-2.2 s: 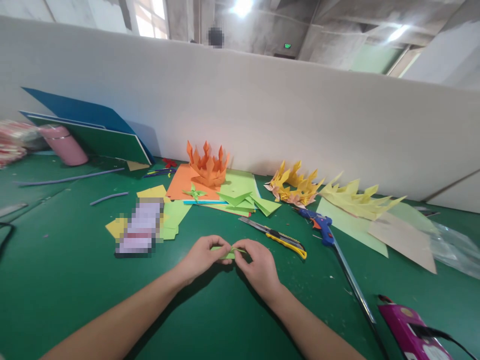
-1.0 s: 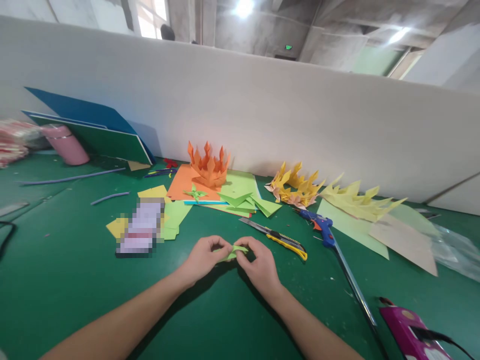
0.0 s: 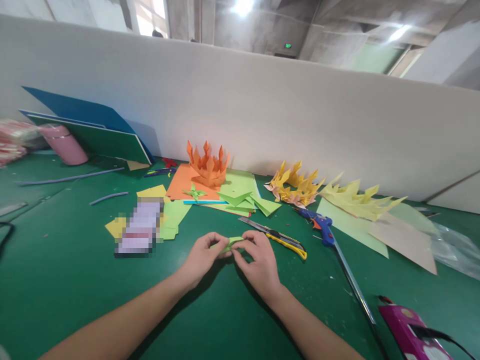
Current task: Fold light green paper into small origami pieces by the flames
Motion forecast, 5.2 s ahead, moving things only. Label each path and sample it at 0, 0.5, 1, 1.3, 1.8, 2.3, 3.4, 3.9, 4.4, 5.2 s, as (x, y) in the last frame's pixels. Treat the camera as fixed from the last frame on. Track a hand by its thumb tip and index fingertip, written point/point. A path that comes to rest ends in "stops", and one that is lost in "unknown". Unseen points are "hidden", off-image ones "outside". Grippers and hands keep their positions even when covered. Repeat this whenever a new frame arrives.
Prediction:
left hand: (234, 239)/(228, 246) (231, 236)/(226, 243) (230, 235)/(225, 241) (232, 239)/(231, 233) (234, 238)/(231, 237) (235, 242)/(232, 239) (232, 247)/(227, 238) (235, 246)/(229, 241) (238, 250)/(233, 243) (242, 252)/(234, 245)
right hand: (236, 248)/(232, 250) (239, 242)/(236, 244) (239, 246)/(230, 242) (237, 249)/(228, 243) (233, 249)/(236, 238) (235, 249)/(232, 243) (233, 251)/(228, 244) (234, 250)/(232, 246) (237, 252)/(237, 250) (239, 248)/(239, 250)

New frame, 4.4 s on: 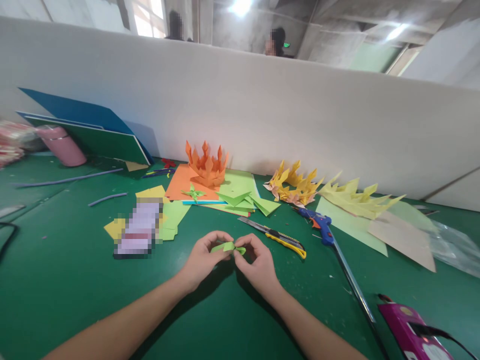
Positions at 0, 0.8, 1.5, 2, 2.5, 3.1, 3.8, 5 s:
left hand: (237, 250)/(232, 243) (241, 253)/(233, 245) (233, 249)/(230, 239) (235, 251)/(229, 240) (234, 246)/(225, 237) (230, 247)/(222, 232) stops

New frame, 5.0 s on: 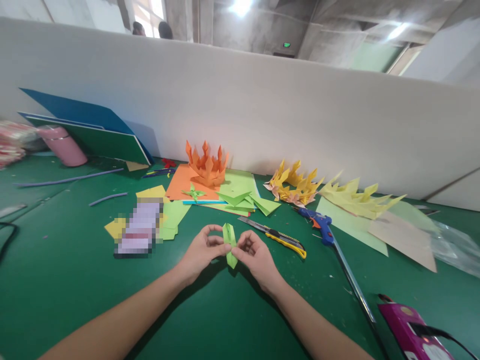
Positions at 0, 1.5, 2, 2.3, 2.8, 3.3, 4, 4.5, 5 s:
left hand: (233, 245)/(221, 232) (234, 242)/(228, 245) (239, 254)/(235, 253) (237, 251)/(228, 241) (233, 238)/(229, 245) (235, 241)/(229, 249) (236, 243)/(226, 251) (236, 246)/(227, 251) (236, 255)/(230, 255)
right hand: (232, 249)/(242, 245) (225, 258)/(233, 266) (233, 249)/(234, 238) (237, 246)/(236, 234) (232, 250)/(233, 243) (235, 248)/(232, 241) (233, 251)/(232, 247) (234, 252)/(231, 250) (235, 254)/(233, 251)

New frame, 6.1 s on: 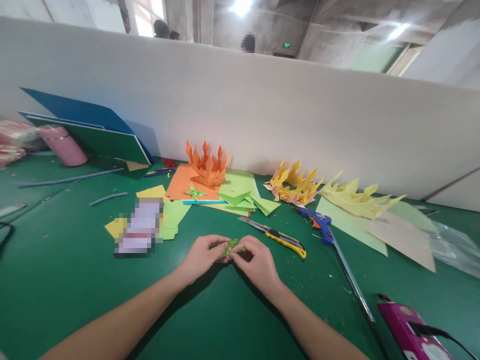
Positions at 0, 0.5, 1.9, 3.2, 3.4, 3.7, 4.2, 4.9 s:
light green folded paper piece: (231, 247) (229, 248) (224, 231) (226, 232) (228, 232) (229, 233) (227, 236) (228, 242)
left hand: (235, 247)/(234, 244) (235, 247)/(233, 244) (230, 230)/(224, 230) (231, 232)/(228, 224) (232, 233)/(229, 225) (232, 231)/(228, 227) (234, 234)/(228, 232) (234, 239)/(233, 238)
right hand: (233, 252)/(231, 258) (232, 254)/(229, 260) (235, 252)/(228, 234) (230, 255)/(229, 235) (230, 256)/(229, 236) (231, 257)/(227, 240) (237, 244)/(236, 240) (233, 250)/(233, 247)

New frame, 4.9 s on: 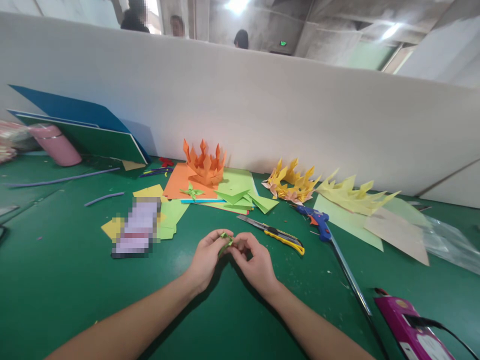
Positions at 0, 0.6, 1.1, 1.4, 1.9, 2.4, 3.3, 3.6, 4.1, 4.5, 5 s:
right hand: (232, 248)/(232, 245) (236, 247)/(232, 242) (235, 246)/(230, 242) (238, 244)/(232, 240) (237, 243)/(236, 243) (239, 241)/(242, 245) (236, 238)/(238, 241) stops

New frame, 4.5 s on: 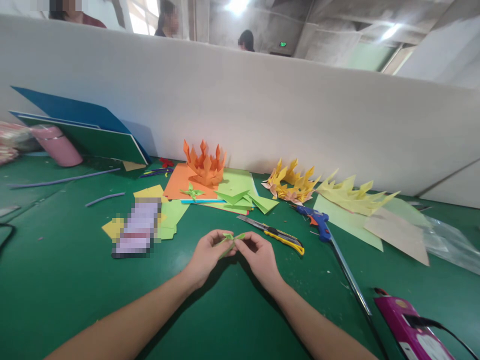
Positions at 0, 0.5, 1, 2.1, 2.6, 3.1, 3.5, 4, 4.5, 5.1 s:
left hand: (238, 239)/(232, 237) (238, 241)/(230, 236) (234, 247)/(232, 239) (237, 242)/(224, 229) (234, 239)/(224, 228) (236, 239)/(224, 230) (236, 243)/(221, 230) (237, 240)/(223, 233) (239, 243)/(226, 234) (237, 242)/(228, 229)
right hand: (235, 242)/(236, 243) (235, 241)/(237, 242) (237, 244)/(233, 245) (236, 243)/(248, 243) (232, 244)/(242, 240) (233, 245)/(244, 243) (232, 245)/(241, 243) (237, 239)/(240, 237) (239, 238)/(243, 231) (239, 239)/(241, 240)

